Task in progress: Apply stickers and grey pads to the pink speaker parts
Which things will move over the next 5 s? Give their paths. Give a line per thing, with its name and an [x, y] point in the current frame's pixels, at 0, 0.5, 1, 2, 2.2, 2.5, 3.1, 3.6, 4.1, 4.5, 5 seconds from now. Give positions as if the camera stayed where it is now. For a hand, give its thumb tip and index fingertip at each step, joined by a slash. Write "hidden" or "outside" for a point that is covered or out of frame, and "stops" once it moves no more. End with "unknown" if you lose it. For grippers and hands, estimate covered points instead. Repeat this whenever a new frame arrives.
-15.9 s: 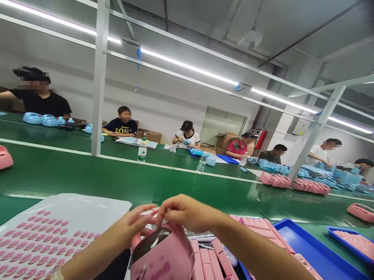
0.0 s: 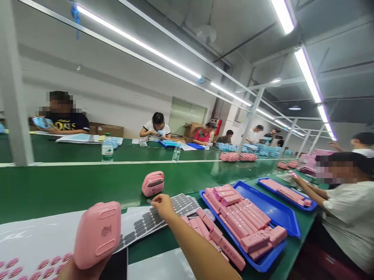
pink speaker with handle: [98, 233] [102, 234] [106, 237] [102, 242] [103, 242] [103, 242] [103, 243] [106, 243] [106, 242] [107, 240] [101, 239]
grey oval pad: hidden hidden hidden [110, 225] [110, 225] [111, 224] [112, 224] [113, 226] [117, 225] [117, 219] [108, 219]
grey oval pad: hidden hidden hidden [138, 197] [138, 196] [139, 196] [139, 196] [139, 189] [136, 189] [135, 189] [130, 203]
left hand: [90, 249]/[94, 229] [94, 245]/[99, 229] [98, 244]/[104, 232] [99, 242]/[104, 238] [98, 244]/[101, 238] [99, 243]/[100, 239] [101, 242]/[102, 240] [107, 239]/[110, 233] [104, 240]/[105, 240] [106, 240]/[110, 234] [98, 243]/[102, 233]
right hand: [148, 202]/[150, 200] [149, 214]/[152, 198] [147, 201]/[153, 197] [119, 214]/[140, 198] [120, 214]/[141, 198] [121, 213]/[141, 198] [121, 215]/[141, 200] [116, 219]/[139, 195] [125, 208]/[138, 194] [118, 217]/[137, 193] [132, 203]/[134, 203]

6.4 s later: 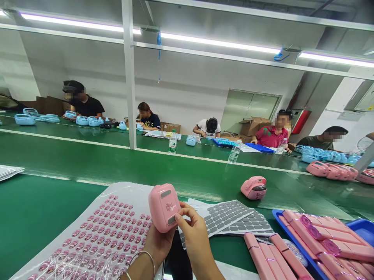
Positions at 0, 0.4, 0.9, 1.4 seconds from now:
grey oval pad: [172, 220] [172, 220] [172, 221] [167, 213]
right hand: [177, 214]/[177, 218] [176, 214]/[175, 217] [178, 215]/[180, 206] [188, 208]/[183, 201]

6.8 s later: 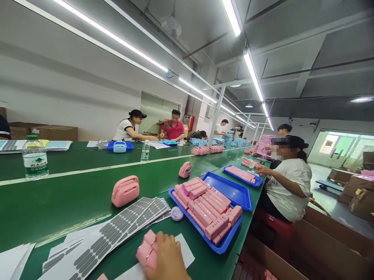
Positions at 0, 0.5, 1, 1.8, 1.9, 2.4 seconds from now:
bunch of pink microphones: [148, 249] outside hidden hidden hidden hidden
right hand: [152, 267]/[156, 240] outside/[123, 261] outside outside unknown

